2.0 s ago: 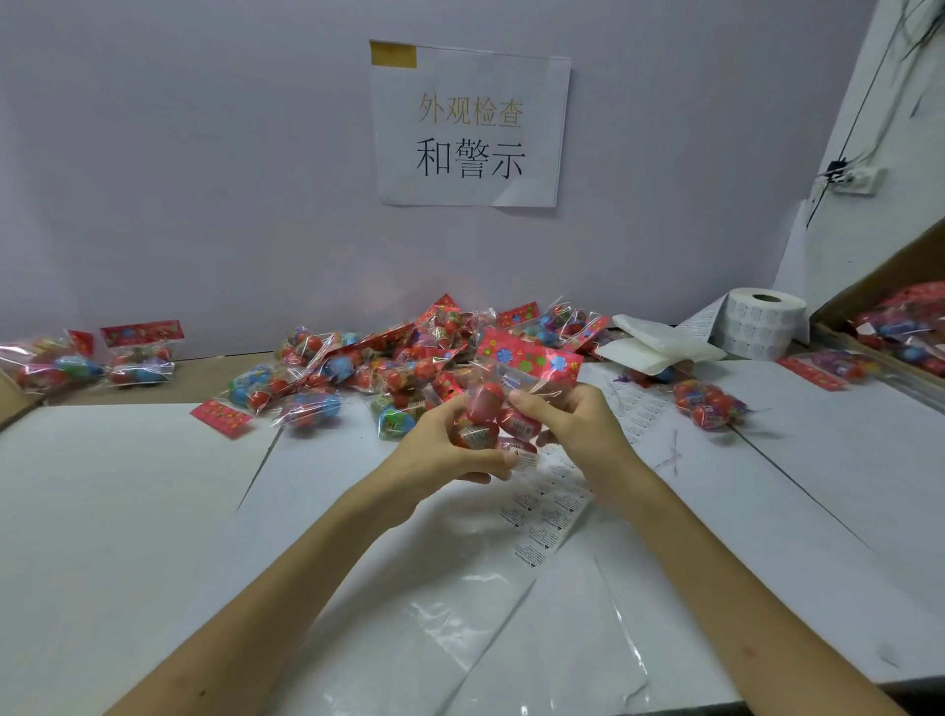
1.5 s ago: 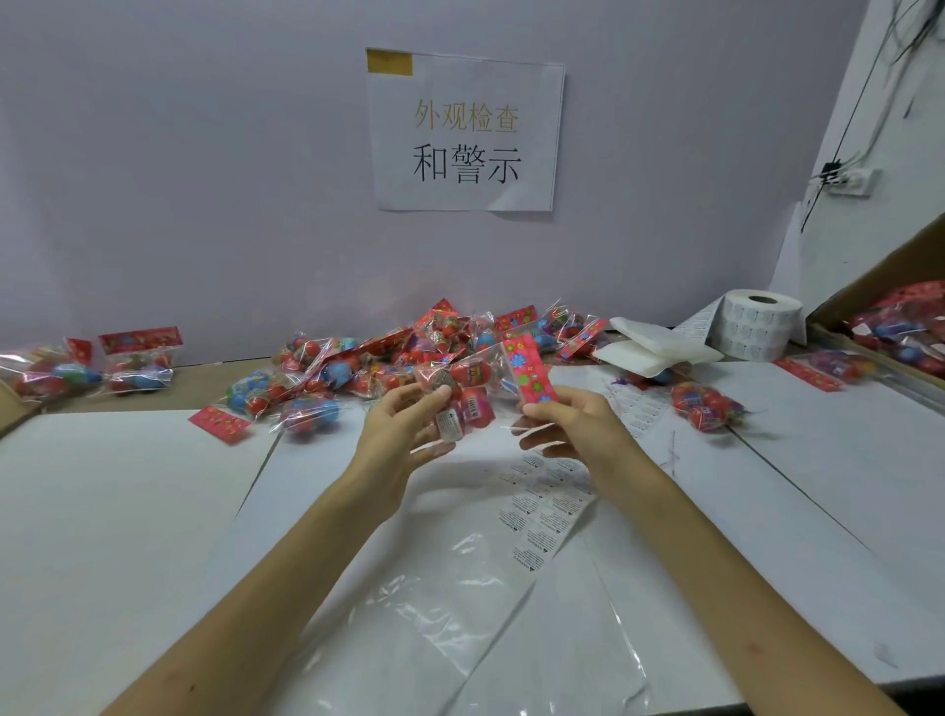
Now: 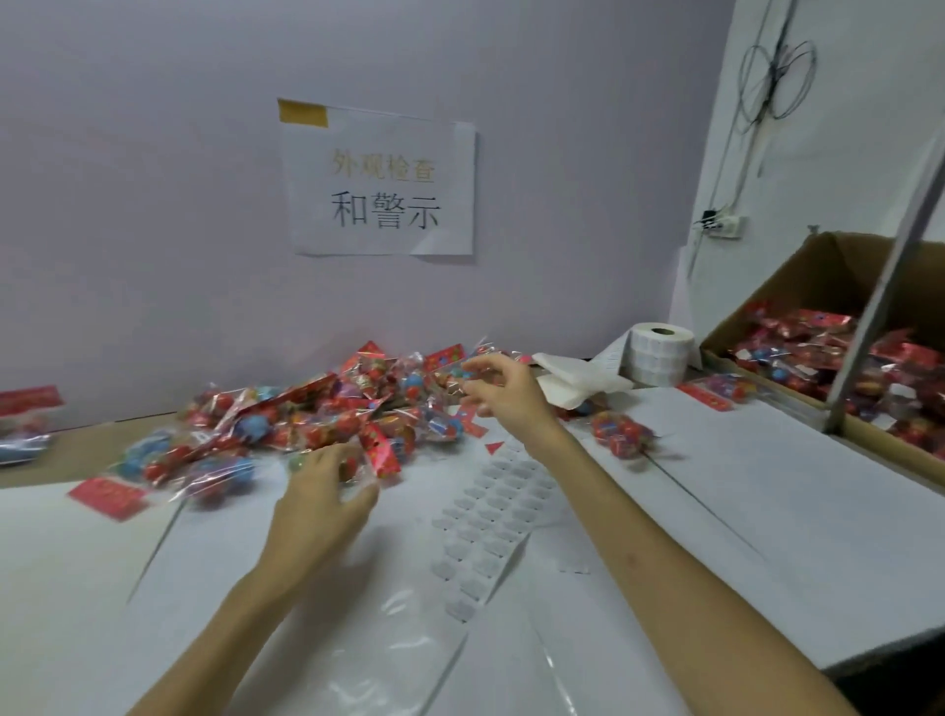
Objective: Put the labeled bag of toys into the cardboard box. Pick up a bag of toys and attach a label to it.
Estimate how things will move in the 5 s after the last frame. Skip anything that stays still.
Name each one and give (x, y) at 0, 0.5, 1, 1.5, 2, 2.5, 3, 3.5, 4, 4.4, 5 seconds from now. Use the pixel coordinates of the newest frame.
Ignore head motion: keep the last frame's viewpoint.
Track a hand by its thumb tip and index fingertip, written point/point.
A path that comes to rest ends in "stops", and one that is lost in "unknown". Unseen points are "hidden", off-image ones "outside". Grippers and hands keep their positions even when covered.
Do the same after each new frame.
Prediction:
bag of red and blue toys: hidden (428, 402) (405, 392) (359, 438) (376, 463) (386, 464) (393, 443) (389, 440) (390, 449) (360, 454) (347, 455)
left hand: (375, 483)/(363, 450) (383, 489)/(360, 445) (395, 437)/(405, 448) (360, 437)/(357, 433) (376, 452)/(374, 446) (389, 442)/(380, 438) (405, 477)/(398, 458) (403, 466)/(398, 453) (394, 445)/(396, 449) (367, 446)/(331, 429) (408, 487)/(413, 481)
right hand: (463, 385)/(462, 371) (441, 427)/(444, 409) (441, 426)/(426, 396) (390, 436)/(394, 431) (391, 436)/(386, 432) (402, 441)/(401, 447) (421, 417)/(411, 425) (414, 417)/(405, 420) (414, 429)/(412, 435) (410, 451)/(413, 428) (447, 534)/(442, 485)

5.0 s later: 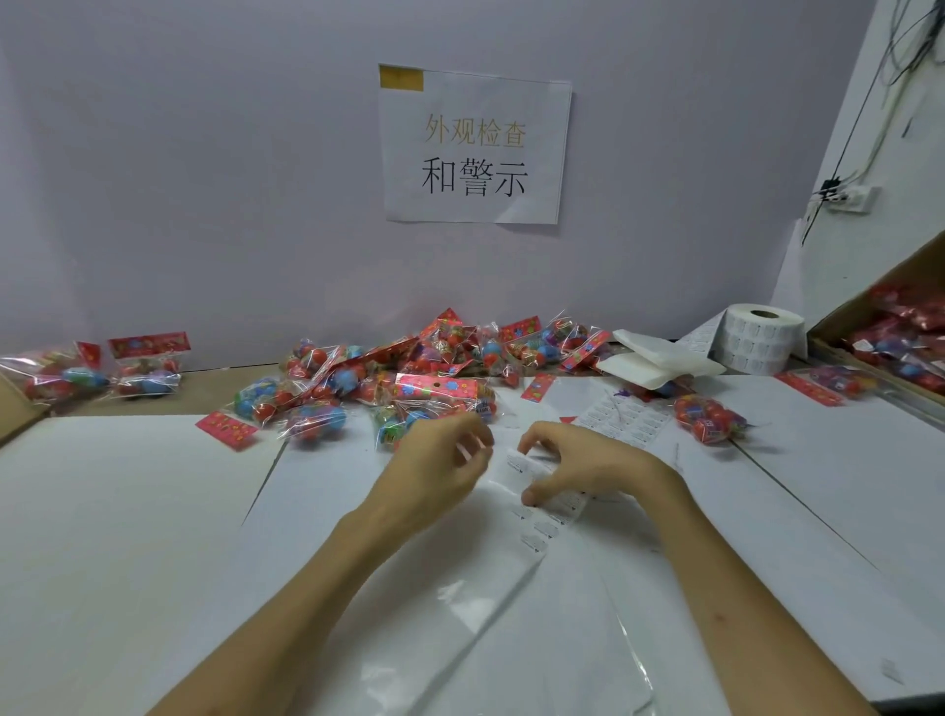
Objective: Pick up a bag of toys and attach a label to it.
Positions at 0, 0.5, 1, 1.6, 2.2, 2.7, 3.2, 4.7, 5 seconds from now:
white label backing strip: (539, 502) (538, 488) (538, 511) (540, 511) (536, 503) (537, 501) (536, 503) (536, 525) (536, 525)
small white printed label: hidden hidden hidden hidden (507, 458) (510, 453) (515, 455) (506, 407) (505, 376)
left hand: (486, 447)/(491, 442) (504, 470)/(490, 426) (504, 494)/(505, 443) (475, 502)/(502, 446) (468, 498)/(500, 444) (463, 501)/(506, 451) (465, 496)/(499, 437) (445, 417)/(445, 385) (407, 403)/(386, 388)
right hand: (519, 497)/(516, 451) (526, 443)/(516, 417) (516, 477)/(516, 462) (511, 472)/(507, 458) (506, 457)/(505, 449) (508, 454)/(512, 448) (523, 446)/(512, 450) (508, 411)/(510, 409) (498, 426)/(503, 377)

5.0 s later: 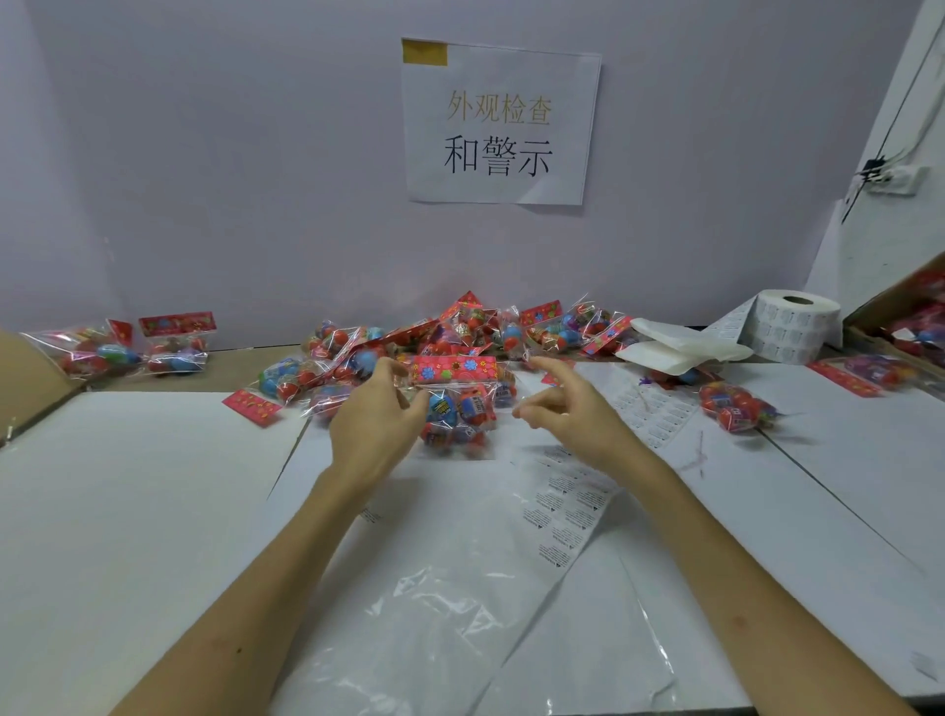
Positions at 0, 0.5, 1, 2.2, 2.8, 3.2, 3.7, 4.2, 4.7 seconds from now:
bag of red and blue toys: (455, 402) (468, 371) (479, 363) (438, 362) (427, 360) (421, 357) (442, 355) (471, 358) (472, 361)
small white printed label: (527, 359) (532, 340) (544, 341) (479, 357) (471, 361) (474, 367) (493, 371) (509, 390) (507, 393)
left hand: (428, 384)/(407, 369) (462, 388)/(446, 375) (477, 393)/(459, 375) (457, 368)/(466, 363) (451, 370)/(452, 366) (449, 375)/(447, 366) (463, 374)/(461, 360) (483, 380)/(486, 369) (480, 378)/(484, 373)
right hand: (518, 409)/(525, 360) (506, 402)/(530, 345) (518, 384)/(540, 347) (514, 405)/(478, 365) (496, 402)/(473, 363) (496, 406)/(479, 371) (506, 379)/(506, 365) (516, 369)/(500, 382) (511, 373)/(497, 380)

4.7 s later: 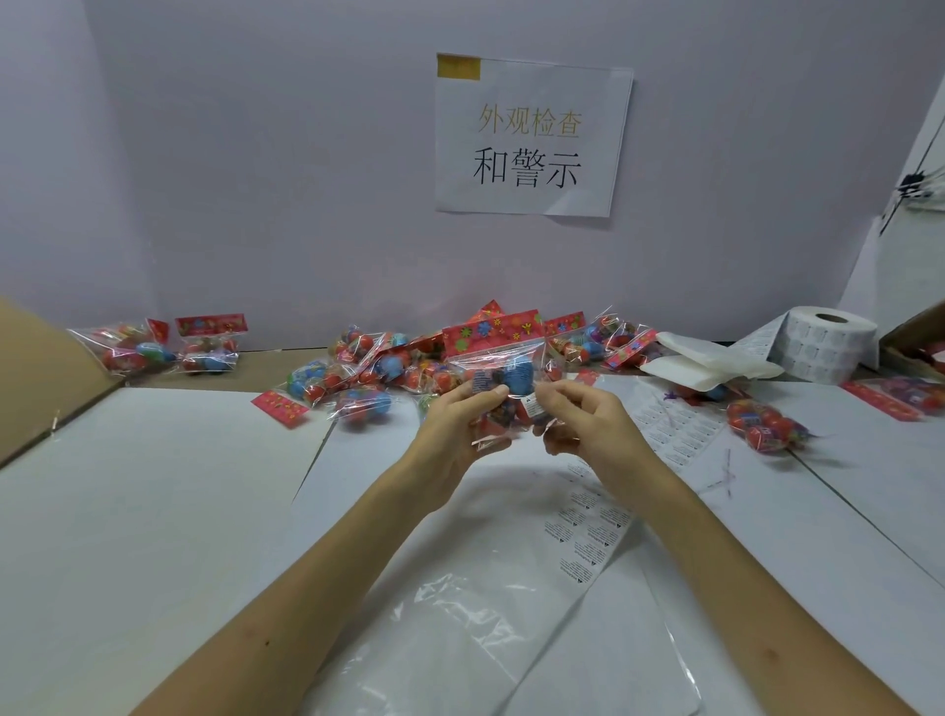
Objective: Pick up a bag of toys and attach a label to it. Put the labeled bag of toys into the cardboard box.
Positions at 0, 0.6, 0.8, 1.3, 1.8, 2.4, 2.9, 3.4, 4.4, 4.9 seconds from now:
bag of red and blue toys: (499, 371) (488, 369) (487, 367) (498, 376) (496, 374) (493, 370) (493, 378) (493, 379) (654, 350) hidden
small white printed label: (533, 404) (522, 400) (524, 401) hidden hidden (524, 405) (512, 420) (523, 417) hidden hidden
left hand: (506, 388)/(509, 383) (521, 405)/(496, 380) (524, 399)/(496, 376) (517, 407)/(496, 380) (527, 406)/(502, 378) (526, 406)/(504, 381) (503, 398)/(492, 378) (508, 400)/(494, 381) (513, 398)/(509, 387) (476, 443)/(472, 390)
right hand: (537, 385)/(522, 391) (525, 403)/(514, 388) (526, 410)/(517, 384) (525, 404)/(518, 405) (529, 400)/(519, 394) (524, 403)/(523, 381) (514, 412)/(513, 399) (509, 423)/(512, 397) (679, 357)/(679, 346) (720, 378)/(729, 358)

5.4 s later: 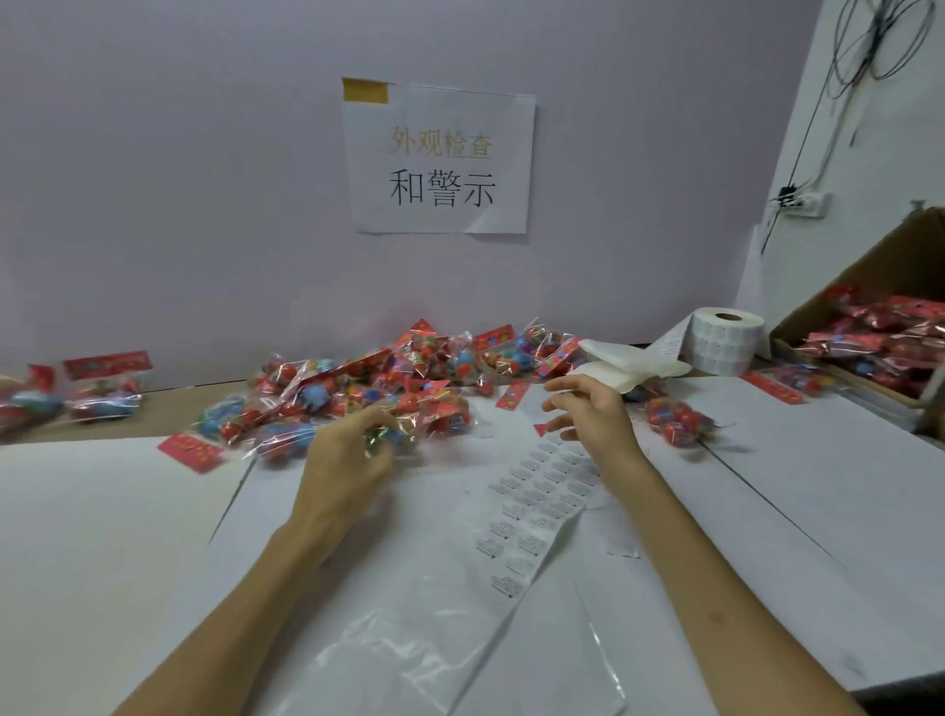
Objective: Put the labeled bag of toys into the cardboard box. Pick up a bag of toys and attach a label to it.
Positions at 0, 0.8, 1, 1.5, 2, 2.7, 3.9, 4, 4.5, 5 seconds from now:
bag of green, blue and red toys: (391, 431) (467, 414) (461, 420) (453, 431) (453, 437) (391, 438) (347, 443) stops
white label backing strip: (520, 527) (520, 527) (520, 527) (520, 527) (520, 527) (513, 528) (476, 483) stops
left hand: (392, 441)/(402, 431) (447, 417)/(447, 412) (463, 448)/(454, 426) (463, 432)/(459, 426) (460, 435)/(449, 420) (401, 415)/(397, 383) (464, 482)/(464, 420) (463, 487)/(465, 421) (449, 498)/(471, 427) (461, 449)/(468, 421)
right hand: (556, 401)/(544, 391) (487, 398)/(481, 405) (480, 404)/(473, 408) (469, 414)/(462, 420) (470, 424)/(467, 425) (500, 525)/(478, 474) (485, 453)/(481, 433) (483, 458)/(478, 440) (477, 468)/(475, 449) (474, 460)/(474, 443)

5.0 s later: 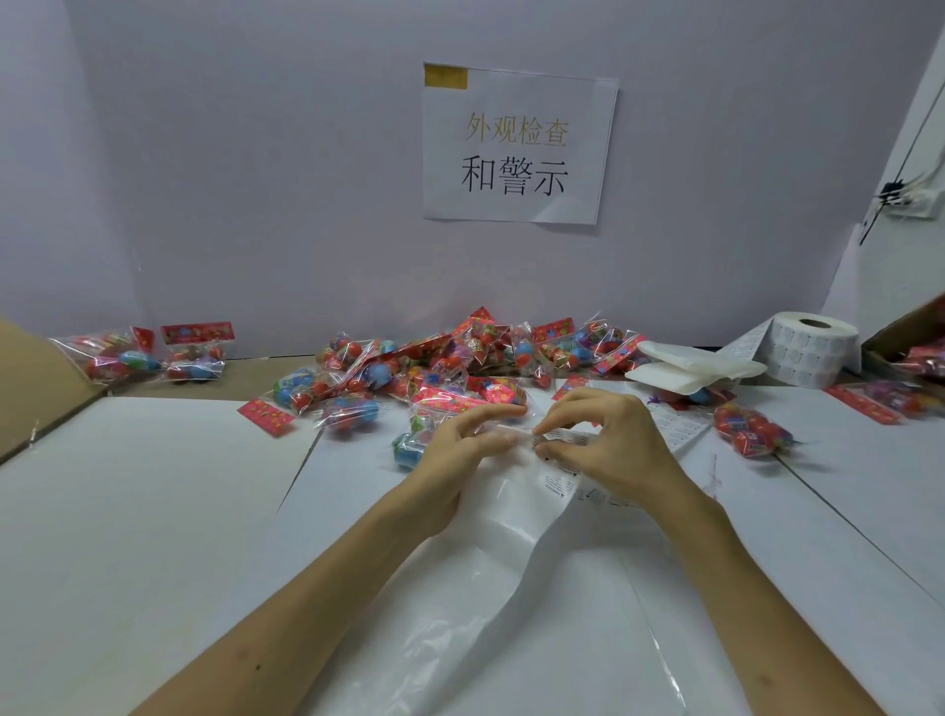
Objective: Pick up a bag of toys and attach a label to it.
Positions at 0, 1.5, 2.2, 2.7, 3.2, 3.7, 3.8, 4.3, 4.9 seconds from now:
bag of green, blue and red toys: (428, 424) (428, 424) (428, 424) (441, 429) (447, 368) stops
white label backing strip: (540, 480) (590, 522) stops
small white printed label: (537, 441) (529, 412) (529, 411) (527, 396) (536, 374) (502, 388) stops
left hand: (521, 437)/(529, 410) (522, 416)/(525, 409) (507, 412)/(514, 393) (433, 414)/(401, 457) (466, 398)/(460, 394) (479, 387)/(481, 385) (481, 388)/(481, 382) (488, 390)/(478, 376) (486, 395)/(479, 376)
right hand: (533, 450)/(535, 433) (549, 408)/(535, 399) (535, 414)/(539, 417) (543, 410)/(536, 401) (551, 396)/(538, 384) (532, 408)/(504, 385) (530, 409)/(504, 384) (527, 413)/(503, 391) (527, 412)/(506, 394)

